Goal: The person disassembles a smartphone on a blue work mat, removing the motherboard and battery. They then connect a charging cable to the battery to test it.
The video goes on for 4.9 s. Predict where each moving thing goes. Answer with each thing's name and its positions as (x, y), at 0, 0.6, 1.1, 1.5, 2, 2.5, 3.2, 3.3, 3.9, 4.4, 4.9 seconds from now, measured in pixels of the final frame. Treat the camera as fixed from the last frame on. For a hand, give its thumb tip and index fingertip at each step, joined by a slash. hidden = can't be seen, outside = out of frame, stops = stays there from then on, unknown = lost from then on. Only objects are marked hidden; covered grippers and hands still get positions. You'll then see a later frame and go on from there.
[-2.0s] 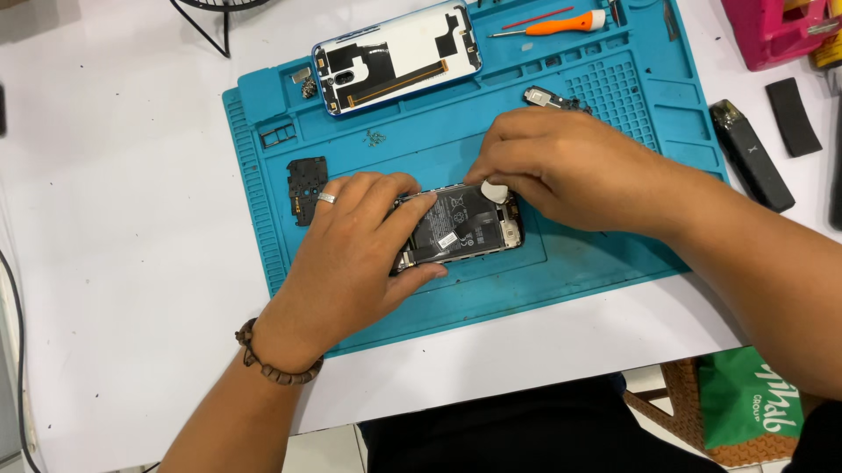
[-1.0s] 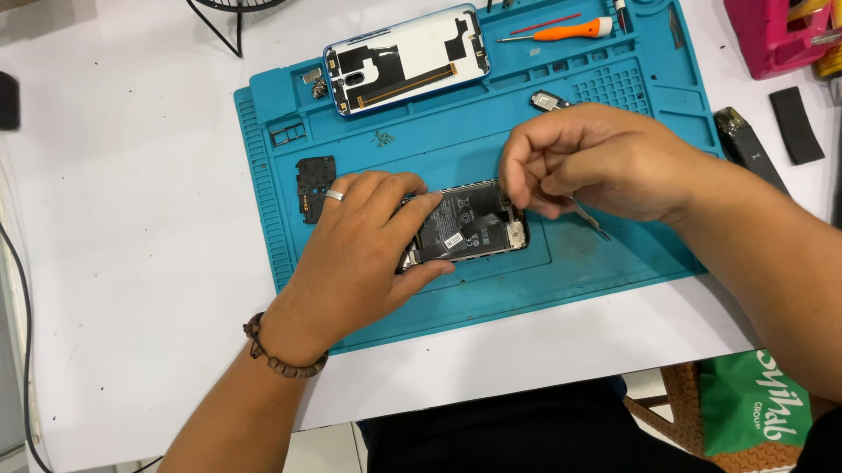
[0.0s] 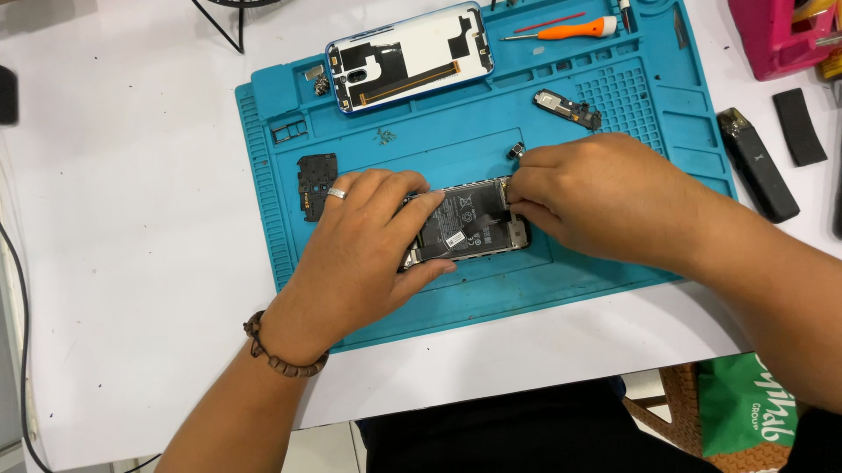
opened smartphone chassis with battery: (449, 226) (448, 227) (448, 228) (447, 227) (433, 233) (433, 233) (435, 230) (438, 230) (443, 228) (436, 231) (446, 179)
thin antenna cable: hidden hidden (468, 166) (459, 140) (416, 21) (414, 40) (421, 46) stops
phone motherboard: hidden hidden hidden (395, 234) (395, 234) hidden hidden hidden (400, 238) (396, 243) (401, 150)
left hand: (454, 270)/(440, 198) (455, 272)/(440, 198) (451, 261)/(433, 195) (400, 196)/(399, 167) (373, 188)/(366, 149) (390, 198)/(382, 166) (439, 285)/(420, 180) (438, 284)/(420, 183) (433, 277)/(416, 190) (431, 275)/(416, 193) (399, 229)/(331, 102)
right hand: (517, 203)/(532, 206) (521, 198)/(532, 197) (520, 177)/(528, 173) (520, 156)/(523, 163) (481, 61)/(488, 74) (463, 55)/(475, 64) (544, 140)/(514, 97) (553, 151)/(513, 118) (558, 145)/(533, 128) (502, 181)/(491, 126) (495, 176)/(478, 166)

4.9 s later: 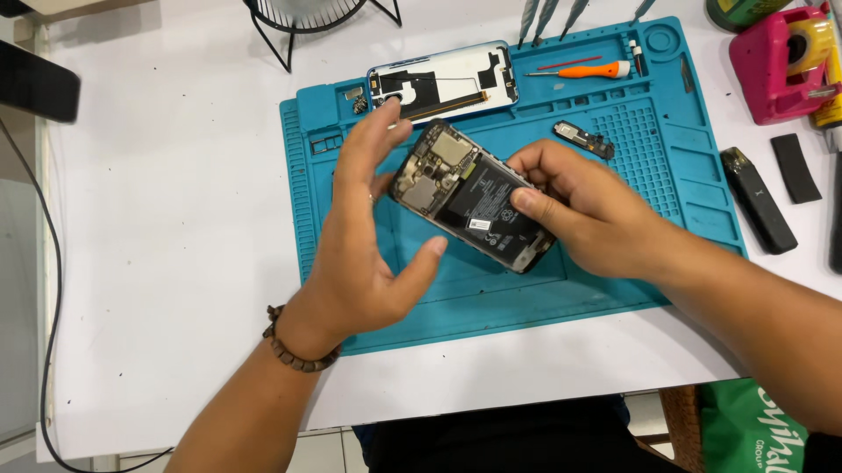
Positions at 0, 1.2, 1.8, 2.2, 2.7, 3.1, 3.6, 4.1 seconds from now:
opened smartphone chassis with battery: (475, 196) (451, 224) (464, 236) (467, 236) (471, 239) (473, 243) stops
small white pry pick: hidden (583, 176) (522, 194) (517, 193) (519, 193) (517, 198) stops
phone motherboard: (434, 168) (447, 182) (456, 190) (459, 195) (464, 198) (466, 200) stops
left hand: (439, 234)/(391, 120) (450, 233)/(422, 152) (465, 241)/(433, 163) (470, 246)/(436, 168) (477, 254)/(443, 170) (480, 260)/(446, 176) stops
right hand: (519, 195)/(503, 186) (588, 185)/(597, 175) (526, 196)/(516, 186) (514, 200)/(515, 190) (512, 200)/(517, 191) (510, 205)/(520, 198) stops

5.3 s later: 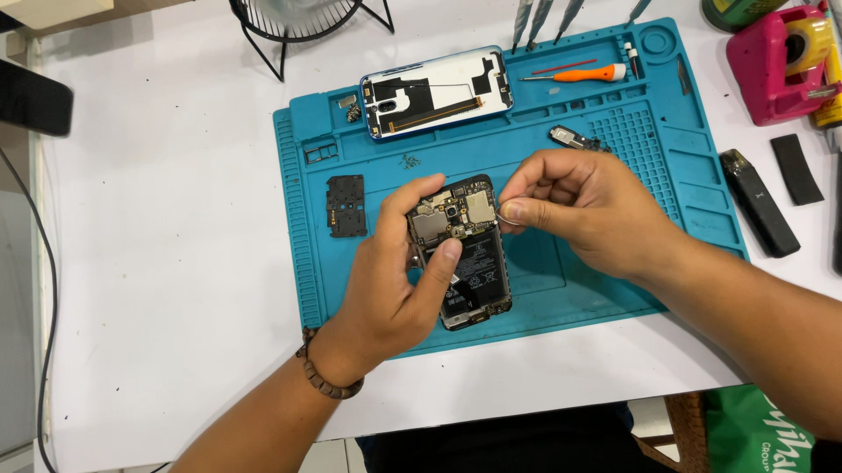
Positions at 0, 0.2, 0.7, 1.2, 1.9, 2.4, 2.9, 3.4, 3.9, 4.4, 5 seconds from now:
opened smartphone chassis with battery: (459, 252) (461, 253) (461, 254) (461, 254) (461, 258) (464, 259) (466, 259) (466, 259) (469, 261) stops
small white pry pick: (507, 217) (507, 217) (507, 219) (517, 201) hidden hidden hidden hidden hidden hidden hidden
left hand: (454, 244)/(440, 182) (455, 247)/(441, 180) (456, 250)/(442, 183) (455, 247)/(442, 185) (454, 246)/(444, 185) (431, 258)/(452, 185) (444, 249)/(449, 180) (447, 251)/(449, 179) (453, 256)/(448, 180) (455, 256)/(450, 180) (463, 263)/(451, 183)
right hand: (504, 210)/(503, 203) (502, 211)/(502, 204) (505, 213)/(501, 204) (513, 201)/(505, 192) (489, 233)/(492, 190) (503, 224)/(502, 180) (522, 200)/(520, 199) (558, 167)/(532, 179) (558, 170)/(534, 181) (560, 172)/(536, 182) (549, 193)/(527, 204)

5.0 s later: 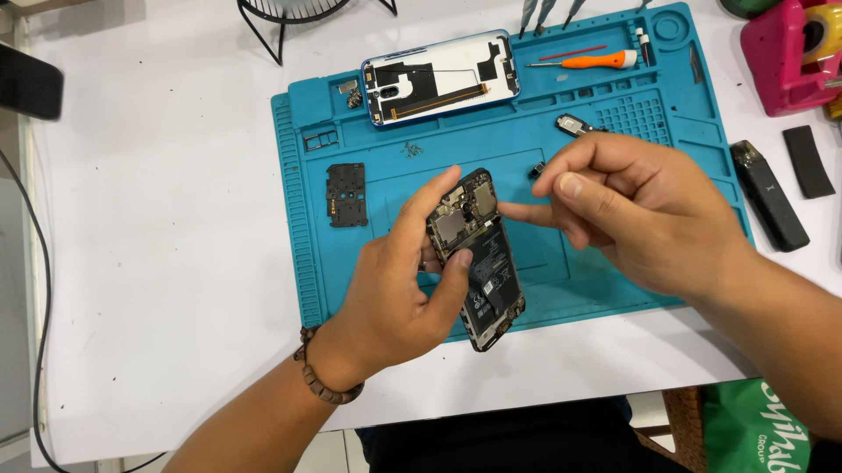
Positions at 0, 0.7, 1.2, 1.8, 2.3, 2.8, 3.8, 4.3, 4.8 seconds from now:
small white pry pick: hidden hidden hidden hidden hidden (509, 222) (484, 244) stops
left hand: (468, 255)/(455, 172) (469, 248)/(456, 176) (470, 239)/(466, 200) (471, 246)/(440, 165) (451, 223)/(447, 173) (467, 242)/(452, 177) (475, 256)/(460, 182) stops
right hand: (558, 184)/(534, 195) (556, 147)/(539, 163) (548, 168)/(527, 181) (542, 203)/(519, 148) (528, 206)/(523, 213) (511, 224)/(512, 219) (493, 241)/(497, 246) stops

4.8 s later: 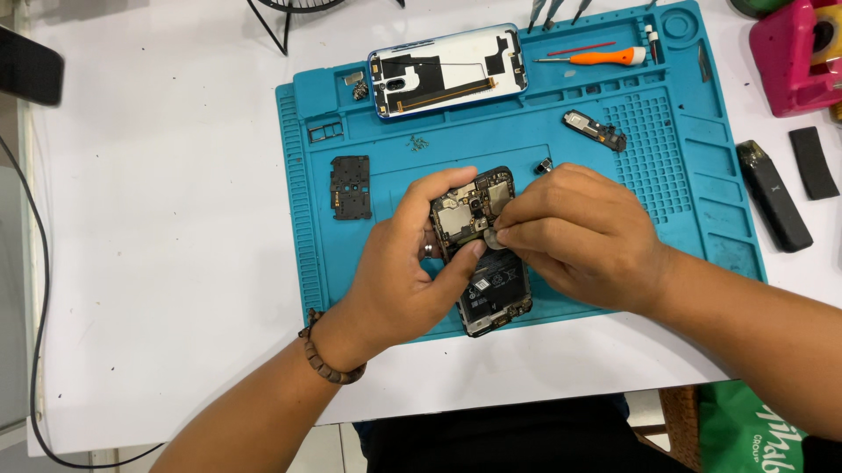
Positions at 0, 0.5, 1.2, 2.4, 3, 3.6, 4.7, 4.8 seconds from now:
small white pry pick: (493, 238) (495, 238) (490, 243) (527, 184) (528, 200) (521, 206) (527, 193) (527, 194)
right hand: (505, 235)/(505, 239) (502, 235)/(507, 240) (506, 245)/(504, 245) (535, 187)/(537, 172) (523, 208)/(535, 204) (520, 211)/(537, 208) (523, 199)/(521, 209) (523, 200)/(520, 210)

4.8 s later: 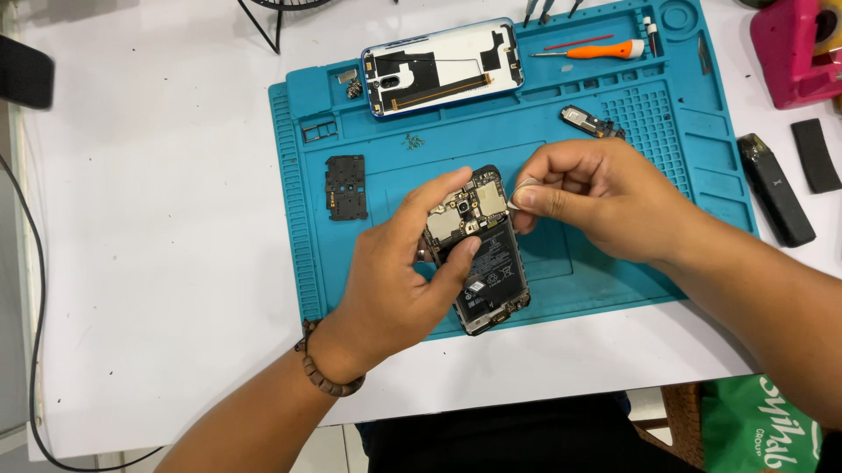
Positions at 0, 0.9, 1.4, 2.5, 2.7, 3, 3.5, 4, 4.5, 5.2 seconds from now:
opened smartphone chassis with battery: (476, 251) (477, 250) (478, 250) (478, 251) (477, 249) (479, 246) (473, 214) (467, 241) (473, 250) (509, 254)
small white pry pick: (522, 192) (525, 198) (525, 192) (528, 192) (541, 184) (549, 175) (597, 123) hidden hidden hidden
phone motherboard: (466, 209) (466, 209) (467, 208) (468, 208) (472, 200) (480, 192) (523, 123) (517, 148) (507, 174) (477, 240)
left hand: (475, 244)/(467, 176) (474, 238)/(466, 180) (477, 240)/(468, 180) (483, 242)/(465, 171) (478, 242)/(463, 165) (475, 238)/(458, 164) (452, 219)/(414, 158) (444, 277)/(435, 152) (453, 298)/(441, 208) (453, 231)/(473, 198)
right hand: (518, 198)/(516, 208) (519, 208)/(517, 221) (525, 196)/(526, 211) (512, 207)/(519, 220) (521, 199)/(526, 208) (530, 190)/(534, 202) (572, 130)/(580, 149) (560, 160)/(586, 175) (545, 193)/(560, 187) (543, 268)/(529, 262)

